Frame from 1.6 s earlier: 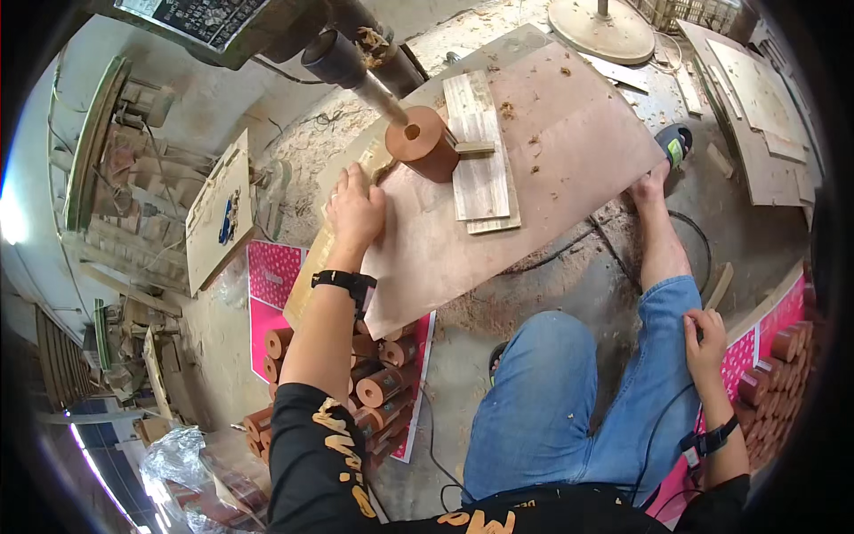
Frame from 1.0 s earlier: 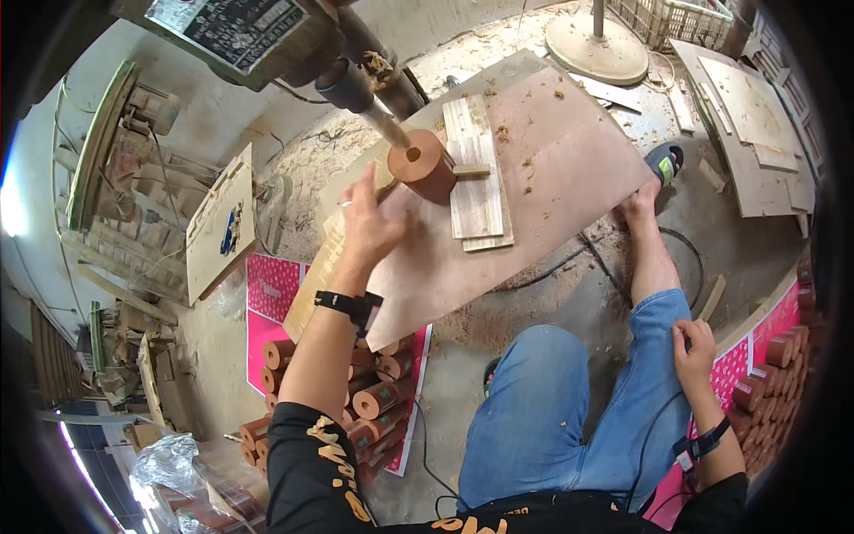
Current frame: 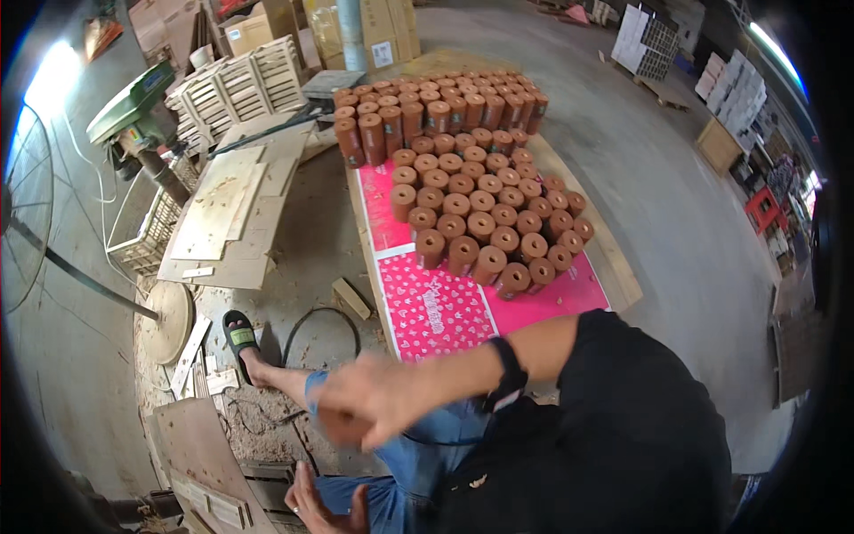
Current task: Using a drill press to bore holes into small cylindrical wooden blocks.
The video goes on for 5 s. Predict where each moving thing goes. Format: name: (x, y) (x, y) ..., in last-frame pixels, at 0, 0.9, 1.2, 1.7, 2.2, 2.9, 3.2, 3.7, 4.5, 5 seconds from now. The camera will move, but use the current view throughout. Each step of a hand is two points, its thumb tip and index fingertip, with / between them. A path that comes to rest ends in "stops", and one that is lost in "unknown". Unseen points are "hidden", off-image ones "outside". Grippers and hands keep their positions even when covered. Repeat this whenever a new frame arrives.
brown cylindrical wooden block: hidden hidden outside outside outside (205, 530) stops
left hand: (349, 491)/(303, 470) outside unknown
right hand: (374, 444)/(326, 405) (419, 256)/(408, 249) (304, 311)/(299, 308) (306, 419)/(297, 419) (306, 405)/(297, 402) (326, 395)/(315, 390) (327, 392)/(318, 385) (163, 426)/(158, 417) unknown

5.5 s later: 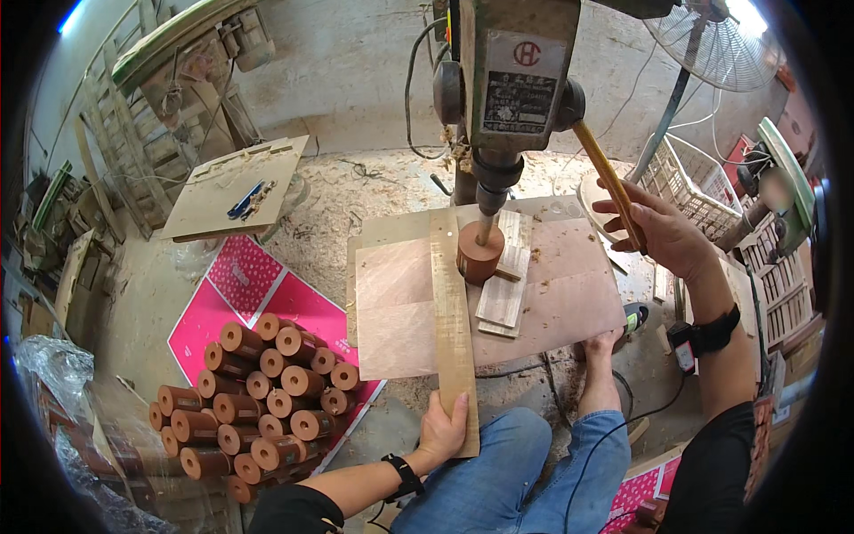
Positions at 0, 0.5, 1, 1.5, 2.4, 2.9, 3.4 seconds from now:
orange drill press feed handle: (610, 184) (577, 178) (565, 155) hidden hidden (594, 52) (604, 58)
right hand: (629, 200)/(607, 184) (583, 206)/(579, 201) (565, 164)/(559, 161) (578, 115)/(560, 121) (603, 24)/(595, 17) (642, 23)/(627, 4) (653, 28)/(653, 11)

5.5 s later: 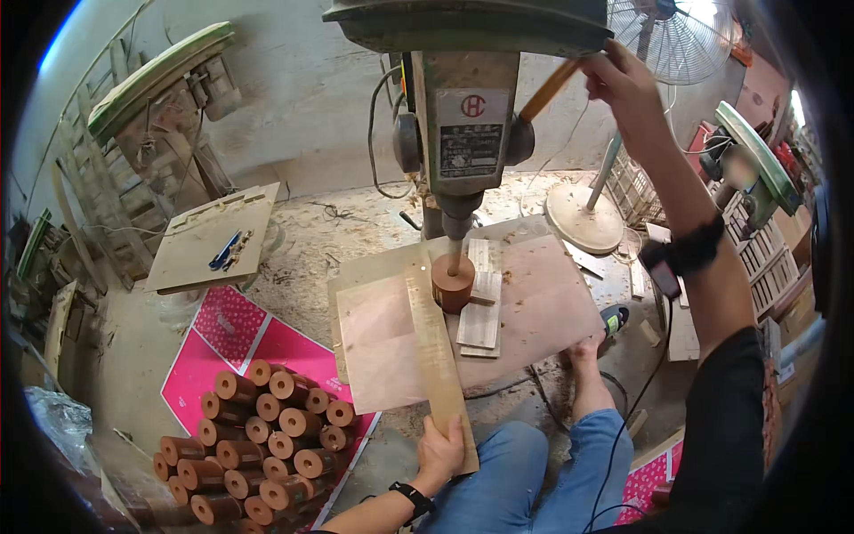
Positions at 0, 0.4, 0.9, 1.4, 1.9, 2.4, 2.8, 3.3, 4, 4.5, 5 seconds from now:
brown cylindrical wooden block: (452, 282) (452, 282) (452, 282) (428, 336) (672, 508) hidden hidden hidden hidden hidden hidden
brown cylindrical wooden block: (286, 491) (286, 491) (286, 491) (286, 491) (286, 491) (286, 491) (286, 491) (286, 491) (385, 347) (421, 304) (450, 283)
long notched wooden slat: (435, 355) (415, 340) (354, 292) stops
orange drill press feed handle: (551, 88) (523, 85) stops
left hand: (456, 417)/(438, 418) (423, 429)/(388, 397) (382, 303)/(358, 267) (448, 351)/(423, 307) (576, 500)/(607, 464) (510, 446)/(500, 419) (373, 460)/(356, 439) (260, 505)/(232, 467) (385, 374)/(365, 317) (432, 328)/(401, 295) (454, 305)/(433, 276)
right hand: (590, 45)/(578, 45) (540, 116)/(538, 128) (660, 420)/(656, 409) (600, 477)/(601, 450) (641, 514)/(675, 487) unknown

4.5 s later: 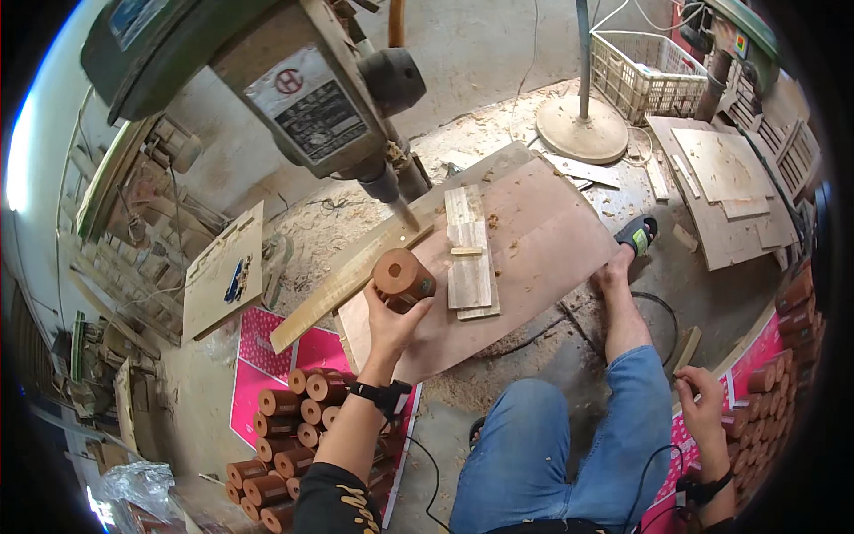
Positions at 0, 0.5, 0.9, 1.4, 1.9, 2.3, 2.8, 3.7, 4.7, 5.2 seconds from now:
brown cylindrical wooden block: (403, 279) (424, 249) stops
long notched wooden slat: (340, 288) (340, 288) (340, 288) (354, 304) (439, 330) stops
orange drill press feed handle: (396, 23) (396, 23) (396, 23) (396, 23) (396, 23) outside (474, 74) (489, 131) (469, 107) hidden
left hand: (425, 299)/(386, 274) (439, 269)/(412, 245) (434, 275)/(408, 247) (315, 350)/(304, 359) (464, 379)/(466, 377) (467, 379)/(458, 373) (468, 380)/(463, 379) stops
right hand: (685, 382)/(683, 375) (643, 408)/(649, 385) (640, 406)/(647, 384) (668, 342)/(668, 316) outside/(433, 12) outside (529, 44)/(481, 58) (526, 152)/(503, 141) (470, 129)/(470, 115) (441, 39)/(436, 26)

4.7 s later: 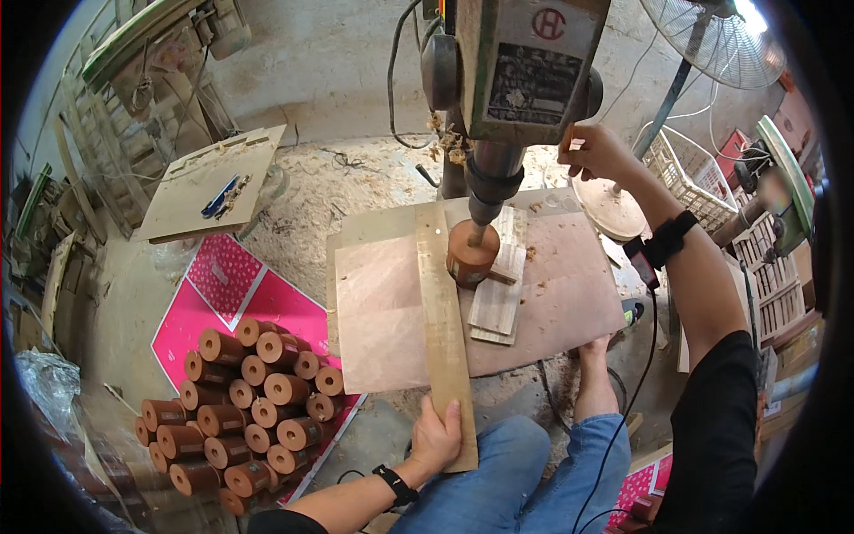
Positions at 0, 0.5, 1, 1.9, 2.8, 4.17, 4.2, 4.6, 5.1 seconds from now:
brown cylindrical wooden block: (471, 252) (471, 252) (471, 252) (471, 252) (471, 252) (471, 250) (471, 251) (441, 352) outside
long notched wooden slat: (443, 335) (443, 334) (445, 335) (445, 337) (444, 334) (347, 253) stops
orange drill press feed handle: (566, 142) hidden hidden (627, 39) (592, 181) (578, 32) stops
left hand: (455, 402)/(439, 396) (458, 403)/(438, 398) (456, 402)/(439, 398) (457, 398)/(438, 395) (458, 402)/(441, 399) (481, 282)/(448, 237) (485, 279)/(455, 240) (443, 361)/(416, 329) outside/(621, 515)
right hand: (559, 162)/(560, 148) (581, 70)/(574, 55) (611, 20)/outside (678, 27)/outside (600, 194)/(586, 215) (655, 458)/(652, 446) (653, 464)/(649, 453) (566, 508)/(586, 464) outside

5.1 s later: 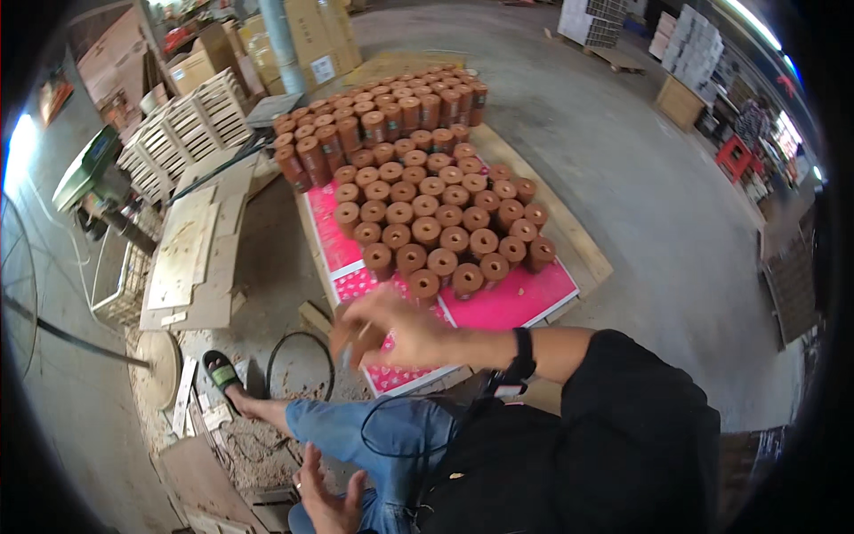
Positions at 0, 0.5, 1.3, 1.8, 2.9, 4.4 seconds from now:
brown cylindrical wooden block: (355, 334) (569, 283) hidden hidden hidden hidden
left hand: (354, 476)/(310, 450) outside outside outside outside outside
right hand: (367, 359)/(352, 320) (553, 283)/(563, 274) (304, 249)/(290, 242) (278, 427)/(277, 425) (305, 450)/(300, 447) (214, 457)/(206, 455)

